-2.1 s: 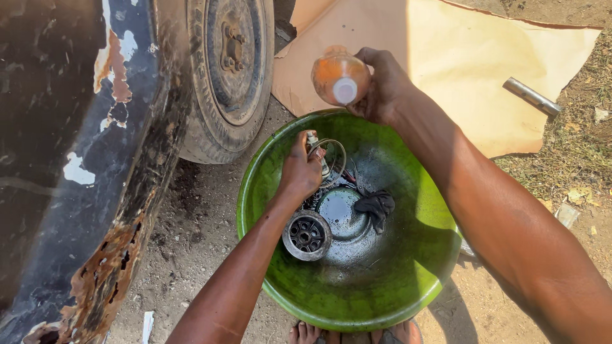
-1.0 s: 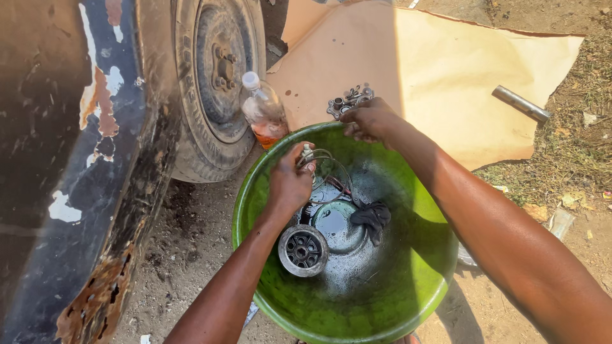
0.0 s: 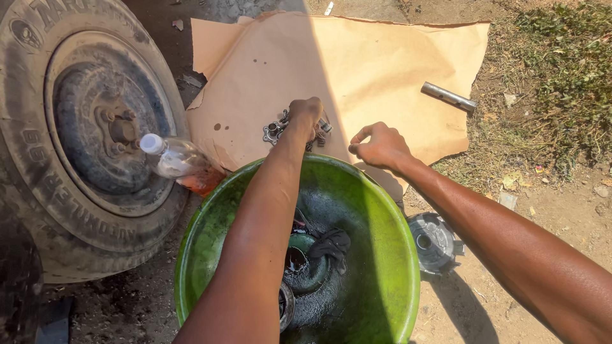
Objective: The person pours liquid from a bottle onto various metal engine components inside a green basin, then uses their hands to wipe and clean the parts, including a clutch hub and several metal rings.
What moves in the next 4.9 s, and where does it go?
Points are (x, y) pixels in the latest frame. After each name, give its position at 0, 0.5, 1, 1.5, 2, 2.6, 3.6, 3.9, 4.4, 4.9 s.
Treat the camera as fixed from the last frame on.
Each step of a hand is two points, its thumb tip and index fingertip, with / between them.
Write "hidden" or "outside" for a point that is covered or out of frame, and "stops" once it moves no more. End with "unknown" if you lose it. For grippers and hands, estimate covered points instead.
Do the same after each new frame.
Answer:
bunch of metal rings and small parts: (321, 124) (302, 125) stops
splined metal clutch hub: (282, 306) (282, 306) (248, 270) (220, 250) (244, 252) (258, 233) (250, 237) (247, 240) stops
black rag: (331, 247) (321, 237) (280, 232) (272, 243) (265, 242) (283, 226) (274, 237) (268, 227) (271, 233) (268, 220)
left hand: (315, 106)/(316, 113) (282, 161)/(275, 156) (257, 297)/(251, 238) (190, 236)/(216, 214) (217, 210)/(255, 216) (254, 214)/(248, 194) (242, 205)/(255, 202) (235, 208)/(252, 207) (241, 211)/(254, 197) (236, 211)/(248, 197)
right hand: (352, 148)/(355, 147) (316, 245)/(325, 222) (291, 232)/(285, 222) (280, 254)/(276, 246) (264, 263)/(241, 253) (270, 213)/(274, 213) (261, 252)/(264, 230) (280, 257)/(264, 236) (266, 248)/(265, 222) (264, 234)/(260, 214)

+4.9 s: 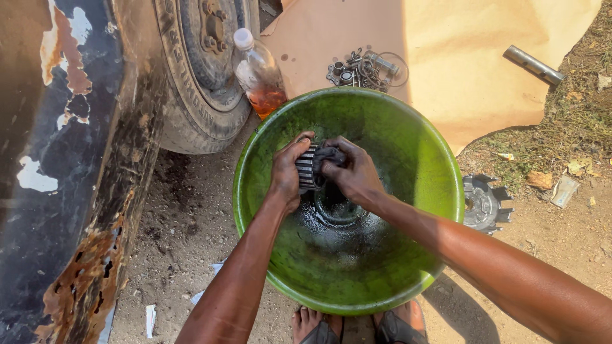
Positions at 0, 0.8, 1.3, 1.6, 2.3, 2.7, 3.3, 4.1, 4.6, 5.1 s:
splined metal clutch hub: (308, 166) (299, 168) (299, 166) (296, 164) (300, 161) (305, 153) (298, 159) (277, 164) (286, 169) (291, 165)
black rag: (329, 159) (327, 150) (302, 152) (327, 173) (326, 177) (323, 185) (328, 174) (334, 186) (344, 174) (306, 167)
left hand: (303, 143)/(314, 134) (286, 142)/(301, 137) (281, 140)/(294, 131) (269, 148)/(285, 138) (275, 141)/(292, 130) (289, 140)/(296, 120) (277, 143)/(293, 124) (252, 152)/(271, 132) (267, 153)/(284, 136) (267, 147)/(294, 143)
right hand: (326, 169)/(324, 151) (345, 170)/(332, 149) (308, 167)/(297, 149) (350, 185)/(327, 175) (336, 181)/(318, 168) (328, 179)/(318, 161) (335, 185)/(315, 170) (347, 203)/(329, 184) (355, 161)/(351, 149) (307, 191)/(301, 174)

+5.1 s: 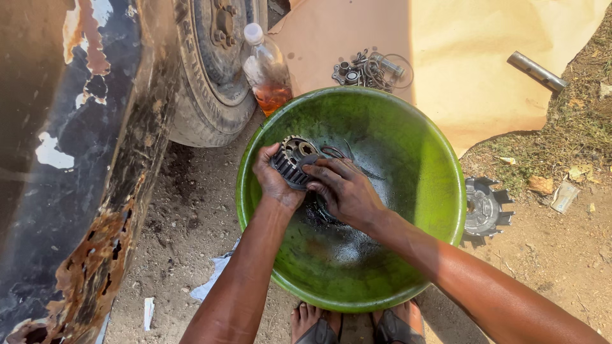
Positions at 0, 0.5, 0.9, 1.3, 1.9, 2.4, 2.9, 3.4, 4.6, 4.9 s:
splined metal clutch hub: (295, 162) (306, 167) (305, 167) (310, 165) (309, 165) (306, 158) (304, 160) (305, 166) (315, 179) (315, 178)
black rag: (312, 164) (333, 175) (323, 176) (331, 183) (330, 190) (330, 183) (327, 183) (334, 180) (345, 184) (342, 177)
left hand: (273, 143)/(299, 141) (284, 149)/(310, 146) (286, 146)/(307, 139) (288, 144)/(310, 135) (291, 142)/(313, 136) (290, 149)/(303, 124) (291, 155)/(297, 127) (288, 157)/(303, 132) (303, 158)/(323, 150) (305, 155)/(325, 148)
right hand: (312, 187)/(306, 171) (344, 176)/(325, 169) (333, 190)/(321, 181) (332, 185)/(319, 169) (339, 187)/(320, 180) (330, 182)/(327, 172) (323, 181)/(325, 173) (331, 171)/(335, 163) (339, 164)/(339, 160) (337, 163)/(332, 156)

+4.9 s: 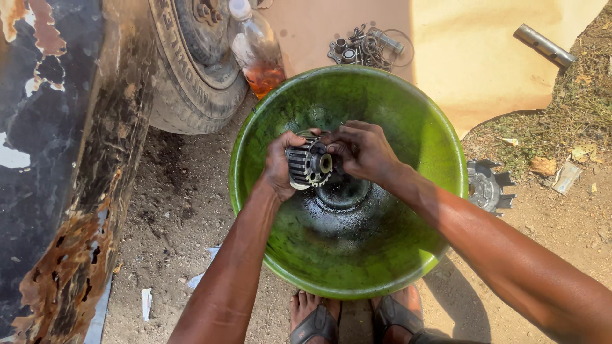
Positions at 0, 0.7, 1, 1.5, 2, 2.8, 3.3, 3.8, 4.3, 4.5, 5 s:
black rag: (337, 162) (338, 171) (337, 170) (338, 166) (340, 168) (351, 165) (340, 167) (336, 173) (339, 172) (335, 175) (341, 167)
left hand: (298, 139)/(319, 132) (292, 133)/(313, 116) (299, 133)/(320, 128) (293, 149)/(316, 142) (296, 145)/(318, 132) (276, 145)/(310, 131) (283, 138)/(325, 143) (288, 135)/(317, 134) (293, 137)/(316, 128) (289, 135)/(312, 124) (289, 137)/(306, 123)
right hand: (331, 147)/(325, 140) (338, 160)/(336, 158) (334, 148)/(332, 141) (339, 155)/(331, 148) (344, 154)/(338, 150) (358, 143)/(353, 141) (341, 172)/(330, 157) (354, 177)/(333, 169) (355, 171)/(334, 165) (346, 179)/(328, 173) (339, 162)/(335, 151)

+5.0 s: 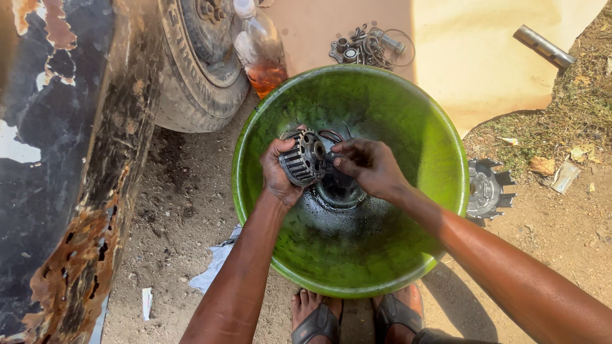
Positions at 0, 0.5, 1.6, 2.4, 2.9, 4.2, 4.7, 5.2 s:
splined metal clutch hub: (303, 158) (308, 158) (309, 165) (312, 167) (313, 169) (301, 165) (317, 149) (301, 155)
black rag: (339, 170) (338, 170) (343, 168) (346, 170) (336, 167) (324, 159) (336, 156) (333, 147)
left hand: (289, 140)/(305, 126) (295, 145)/(311, 124) (293, 140)/(326, 149) (305, 138)/(330, 152) (309, 140)/(327, 159) (299, 135)/(320, 153) (319, 149)/(316, 114) (298, 128)/(310, 138)
right hand: (338, 165)/(334, 153) (337, 158)/(335, 154) (337, 150)/(329, 141) (346, 158)/(337, 149) (335, 165)/(319, 159) (326, 183)/(317, 172) (334, 155)/(331, 139) (347, 150)/(337, 143)

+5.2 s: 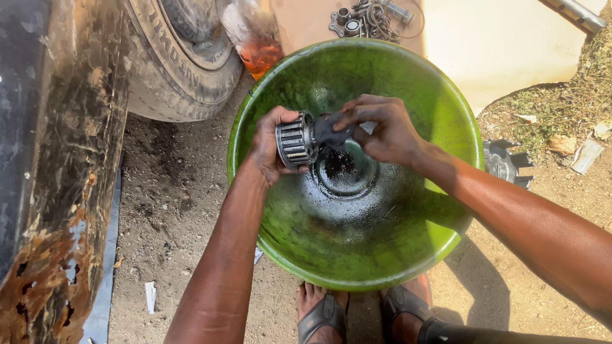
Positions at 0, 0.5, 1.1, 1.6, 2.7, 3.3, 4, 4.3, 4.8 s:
splined metal clutch hub: (297, 140) (284, 134) (309, 148) (312, 144) (320, 161) (317, 151) (303, 141) (305, 140) (310, 149)
black rag: (331, 131) (327, 153) (312, 118) (316, 138) (325, 139) (323, 111) (337, 136) (338, 139) (318, 127)
left hand: (292, 111)/(307, 121) (265, 120)/(284, 97) (296, 105)/(320, 115) (291, 109)/(306, 110) (303, 118)/(329, 132) (287, 118)/(327, 119) (267, 124)/(309, 128) (274, 123)/(308, 130) (301, 118)/(319, 131)
right hand: (346, 133)/(335, 126) (339, 165)/(322, 159) (313, 158)/(304, 133) (308, 148)/(304, 121) (332, 145)/(320, 138) (323, 118)/(316, 107) (333, 151)/(334, 131) (338, 146)/(333, 131) (313, 151)/(306, 139)

